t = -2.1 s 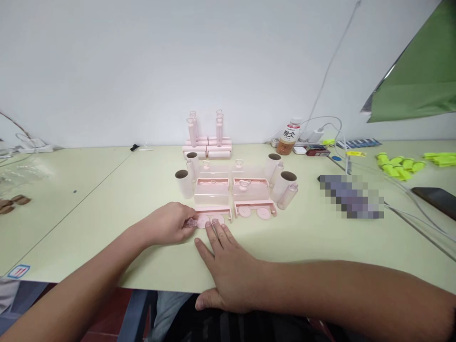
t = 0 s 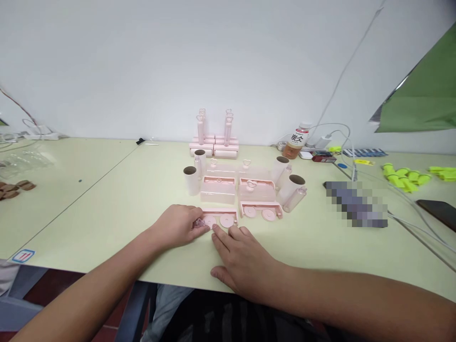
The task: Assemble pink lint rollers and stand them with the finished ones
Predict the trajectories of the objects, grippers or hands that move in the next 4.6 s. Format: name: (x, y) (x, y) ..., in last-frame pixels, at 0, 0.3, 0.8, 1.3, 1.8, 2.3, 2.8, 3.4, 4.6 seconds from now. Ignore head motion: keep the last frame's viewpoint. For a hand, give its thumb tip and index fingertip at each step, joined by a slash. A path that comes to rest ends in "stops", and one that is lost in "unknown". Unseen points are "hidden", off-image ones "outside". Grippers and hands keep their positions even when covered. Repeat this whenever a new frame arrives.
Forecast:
translucent pink handle: (198, 224) (198, 224) (199, 222) (200, 221) (200, 216) (197, 212) (184, 242) (177, 192) (190, 193)
pink handle plug with loop: hidden hidden hidden hidden hidden hidden (215, 257) (221, 190) (205, 184)
left hand: (207, 226)/(197, 226) (202, 225)/(198, 228) (205, 224)/(195, 229) (205, 224)/(203, 220) (204, 217)/(197, 221) (203, 213)/(200, 212) (175, 237)/(185, 248) (183, 182)/(182, 188) (192, 196)/(179, 195)
right hand: (211, 271)/(212, 235) (207, 275)/(208, 235) (204, 275)/(209, 237) (206, 273)/(210, 233) (208, 264)/(211, 229) (213, 258)/(213, 234) (215, 262)/(214, 272) (218, 197)/(222, 199) (231, 268)/(233, 263)

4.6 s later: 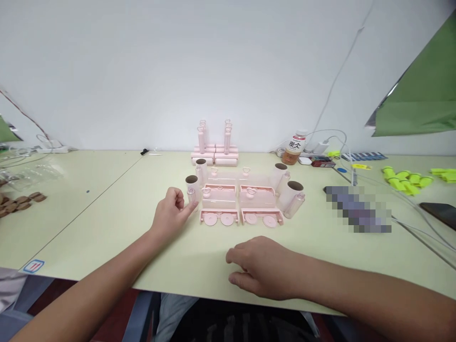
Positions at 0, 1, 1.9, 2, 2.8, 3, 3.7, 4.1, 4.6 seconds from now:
left hand: (194, 203)/(181, 203) (195, 170)/(188, 175) (204, 181)/(204, 181) (206, 183)/(207, 182) (193, 175)/(189, 173) (192, 176)/(185, 177) (200, 178)/(201, 181) (196, 176)/(195, 181) (204, 182)/(205, 188)
right hand: (233, 276)/(236, 271) (240, 263)/(236, 262) stops

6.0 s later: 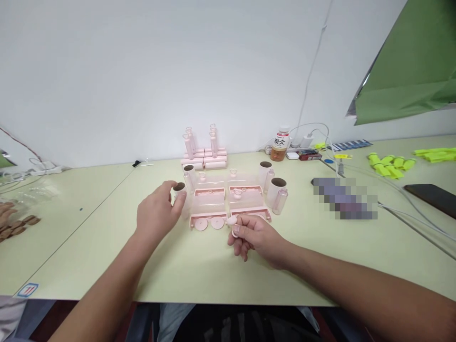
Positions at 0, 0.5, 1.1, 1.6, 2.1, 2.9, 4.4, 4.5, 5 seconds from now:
white adhesive roll: (182, 194) (182, 194) (182, 194) (182, 194) (182, 194) (184, 197) (240, 209) (248, 205) (239, 235)
translucent pink handle: (182, 206) (174, 202) (219, 206) (218, 213) (222, 219) (226, 248) (226, 233) stops
pink handle plug with loop: (232, 222) (229, 228) (239, 224) (237, 229) (241, 233) (251, 244) hidden (257, 231) hidden
left hand: (184, 195)/(179, 191) (169, 189)/(163, 196) (201, 182)/(195, 193) (216, 201)/(206, 203) (222, 209)/(210, 209) (183, 183)/(185, 182) (220, 230)/(224, 210) (212, 225)/(221, 219) (212, 228)/(224, 219)
right hand: (230, 228)/(235, 236) (228, 230)/(233, 245) (236, 225)/(242, 240) (234, 231)/(242, 244) (237, 234)/(248, 244) (244, 252)/(247, 251) (247, 216)/(251, 201) (252, 208)/(257, 197) (242, 220)/(241, 219)

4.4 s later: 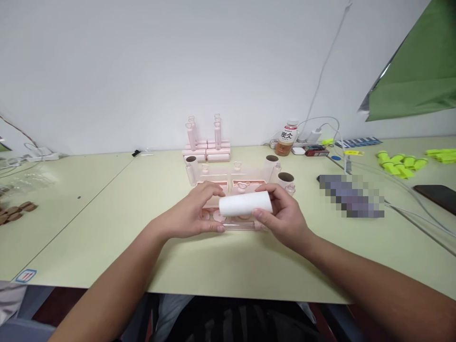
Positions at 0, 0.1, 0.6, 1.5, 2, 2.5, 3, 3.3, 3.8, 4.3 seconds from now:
white adhesive roll: (245, 203) (254, 199) (242, 229) (242, 234) (243, 229) (252, 238) (252, 237) (253, 236) (258, 235) (258, 234)
pink round end cap: (219, 217) (219, 217) (220, 217) (216, 224) (217, 209) (232, 216) (239, 226) (241, 226) (251, 214) (252, 212)
left hand: (223, 224)/(227, 203) (215, 218)/(223, 212) (213, 221)/(226, 212) (215, 231)/(221, 220) (216, 216)/(220, 207) (231, 225)/(235, 212) (241, 239)/(246, 221) (241, 241)/(247, 214) (214, 217)/(223, 212) (205, 219)/(200, 227)
right hand: (252, 210)/(256, 195) (258, 202)/(263, 191) (247, 214)/(244, 213) (239, 228)/(244, 221) (239, 225)/(247, 217) (242, 246)/(240, 228) (237, 253)/(232, 231) (238, 250)/(236, 231) (245, 227)/(240, 216) (244, 220)/(242, 213)

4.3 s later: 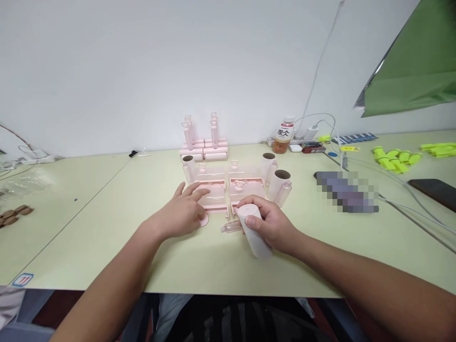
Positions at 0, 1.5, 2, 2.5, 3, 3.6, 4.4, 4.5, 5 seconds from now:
pink roller frame: (215, 209) (215, 209) (215, 209) (215, 209) (215, 212) (203, 197) (227, 200) (227, 200) (231, 199)
white adhesive roll: (254, 232) (245, 205) (248, 200) (252, 196) (252, 196) (246, 204) (240, 214) (241, 213) (246, 217)
pink round end cap: (204, 219) (221, 204) (224, 198) (230, 191) (230, 191) (226, 206) hidden hidden hidden
left hand: (203, 218)/(197, 226) (223, 215)/(222, 199) (223, 214)/(218, 183) (208, 207)/(215, 202) (204, 214)/(201, 220) (209, 199)/(200, 196) (228, 200)/(225, 193) (227, 199)/(225, 192) (233, 207)/(237, 192)
right hand: (241, 219)/(239, 211) (254, 194)/(253, 197) (256, 190)/(252, 194) (262, 184)/(250, 186) (261, 185)/(252, 186) (255, 190)/(253, 191) (239, 206)/(240, 192) (238, 209)/(243, 193) (262, 189)/(236, 190)

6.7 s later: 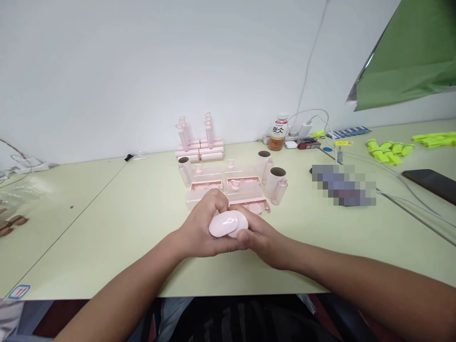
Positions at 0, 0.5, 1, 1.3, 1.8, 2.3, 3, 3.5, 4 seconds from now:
pink roller frame: (224, 224) (219, 220) (197, 204) (205, 205) (211, 209) (217, 207) (218, 237) (218, 237) (224, 212)
white adhesive roll: (239, 225) (232, 219) (206, 202) (194, 205) (200, 208) (206, 206) (204, 237) (203, 238) (213, 208)
translucent pink handle: hidden hidden (231, 238) (233, 225) (237, 221) (237, 220) (237, 241) (236, 243) (240, 224)
clear roller cover: (197, 199) (197, 199) (197, 199) (197, 199) (197, 199) (197, 199) (197, 199) (208, 198) (199, 193)
left hand: (245, 244)/(228, 217) (215, 216)/(237, 197) (187, 181)/(207, 181) (200, 183)/(206, 190) (211, 194)/(214, 187) (220, 203)/(216, 190) (203, 185)/(208, 185) (210, 206)/(212, 189) (202, 189)/(204, 177)
right hand: (234, 232)/(226, 225) (236, 215)/(226, 226) (239, 241)/(232, 240) (234, 233)/(225, 222) (238, 228)/(226, 211) (235, 228)/(224, 214) (232, 253)/(224, 248) (230, 254)/(221, 248) (233, 229)/(232, 230)

